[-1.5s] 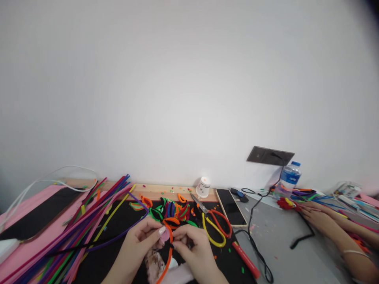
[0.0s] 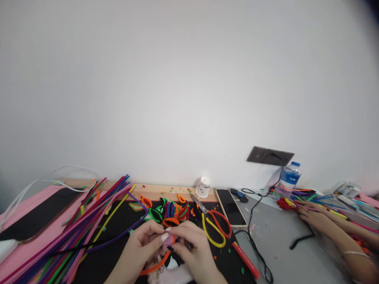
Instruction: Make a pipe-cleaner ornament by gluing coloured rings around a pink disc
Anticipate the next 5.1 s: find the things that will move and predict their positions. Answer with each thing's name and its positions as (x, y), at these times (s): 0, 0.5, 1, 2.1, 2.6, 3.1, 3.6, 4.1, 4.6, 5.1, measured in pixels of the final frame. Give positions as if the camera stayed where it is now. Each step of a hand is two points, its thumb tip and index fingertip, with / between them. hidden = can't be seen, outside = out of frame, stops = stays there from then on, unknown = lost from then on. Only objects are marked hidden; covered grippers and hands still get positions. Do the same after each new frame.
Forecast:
left hand: (168, 235)/(162, 238) (168, 235)/(161, 238) (168, 234)/(162, 238) (168, 234)/(162, 238) (168, 235)/(162, 240) (168, 235)/(162, 239) (170, 239)/(163, 242) (171, 239)/(162, 245) (171, 238)/(162, 245) (170, 238)/(168, 237)
right hand: (169, 244)/(166, 234) (169, 246)/(165, 233) (168, 245)/(166, 234) (167, 246)/(169, 239) (166, 247)/(169, 240) (166, 249)/(169, 240) (164, 270)/(169, 238) (161, 265)/(168, 239) (162, 262)/(168, 239) (164, 259)/(170, 234)

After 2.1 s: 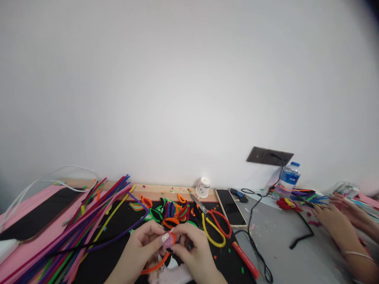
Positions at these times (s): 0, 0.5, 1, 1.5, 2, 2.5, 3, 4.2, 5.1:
left hand: (168, 234)/(162, 238) (168, 235)/(162, 240) (168, 235)/(163, 239) (171, 239)/(164, 242) (172, 239)/(163, 244) (171, 238)/(162, 245) (171, 238)/(169, 237) (169, 236)/(169, 236) (168, 234)/(169, 234)
right hand: (167, 246)/(169, 239) (167, 247)/(169, 240) (166, 249)/(170, 240) (165, 270)/(170, 238) (162, 265)/(168, 239) (162, 262)/(169, 239) (164, 258)/(171, 234) (177, 238)/(171, 235) (176, 239)/(174, 232)

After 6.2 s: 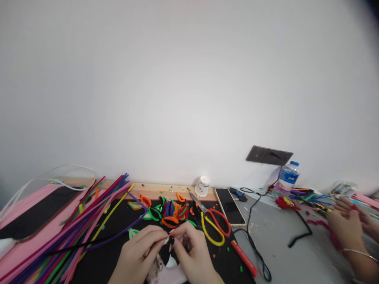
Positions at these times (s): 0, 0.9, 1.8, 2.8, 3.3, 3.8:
pink disc with orange pipe cleaner attached: (169, 236) (169, 237) (170, 237) (168, 232) (160, 226) (159, 224)
left hand: (163, 240)/(168, 242) (157, 245)/(167, 244) (161, 242)/(167, 245) (165, 233)/(163, 220) (162, 227)/(161, 221) (160, 221)/(154, 216)
right hand: (172, 239)/(171, 239) (168, 242)/(175, 231) (170, 241)/(176, 228) (171, 239)/(172, 238) (163, 253)/(171, 230) (189, 225)/(185, 224)

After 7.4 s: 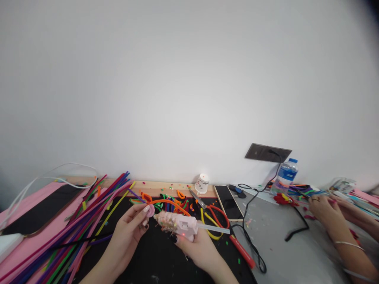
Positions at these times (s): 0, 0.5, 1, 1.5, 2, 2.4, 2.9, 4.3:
left hand: (151, 209)/(148, 207) (156, 212)/(153, 213) (157, 212)/(154, 213) (156, 212)/(153, 214) (155, 212)/(153, 213) (155, 211)/(152, 212) (153, 210)/(151, 211) (151, 210)/(147, 208)
right hand: (171, 240)/(166, 220) (175, 230)/(171, 218) unknown

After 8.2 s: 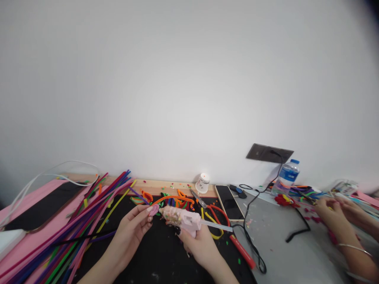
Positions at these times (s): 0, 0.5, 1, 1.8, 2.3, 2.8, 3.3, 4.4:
pink disc with orange pipe cleaner attached: (153, 210) (154, 210) (148, 202) (162, 215) (170, 226) (169, 229) (166, 225) (163, 221)
left hand: (153, 211)/(149, 208) (154, 210)/(150, 208) (147, 203)/(141, 200) (156, 215)/(155, 209) (165, 228)/(167, 222) (170, 229)/(169, 221) (166, 225)/(165, 221) (165, 220)/(165, 218)

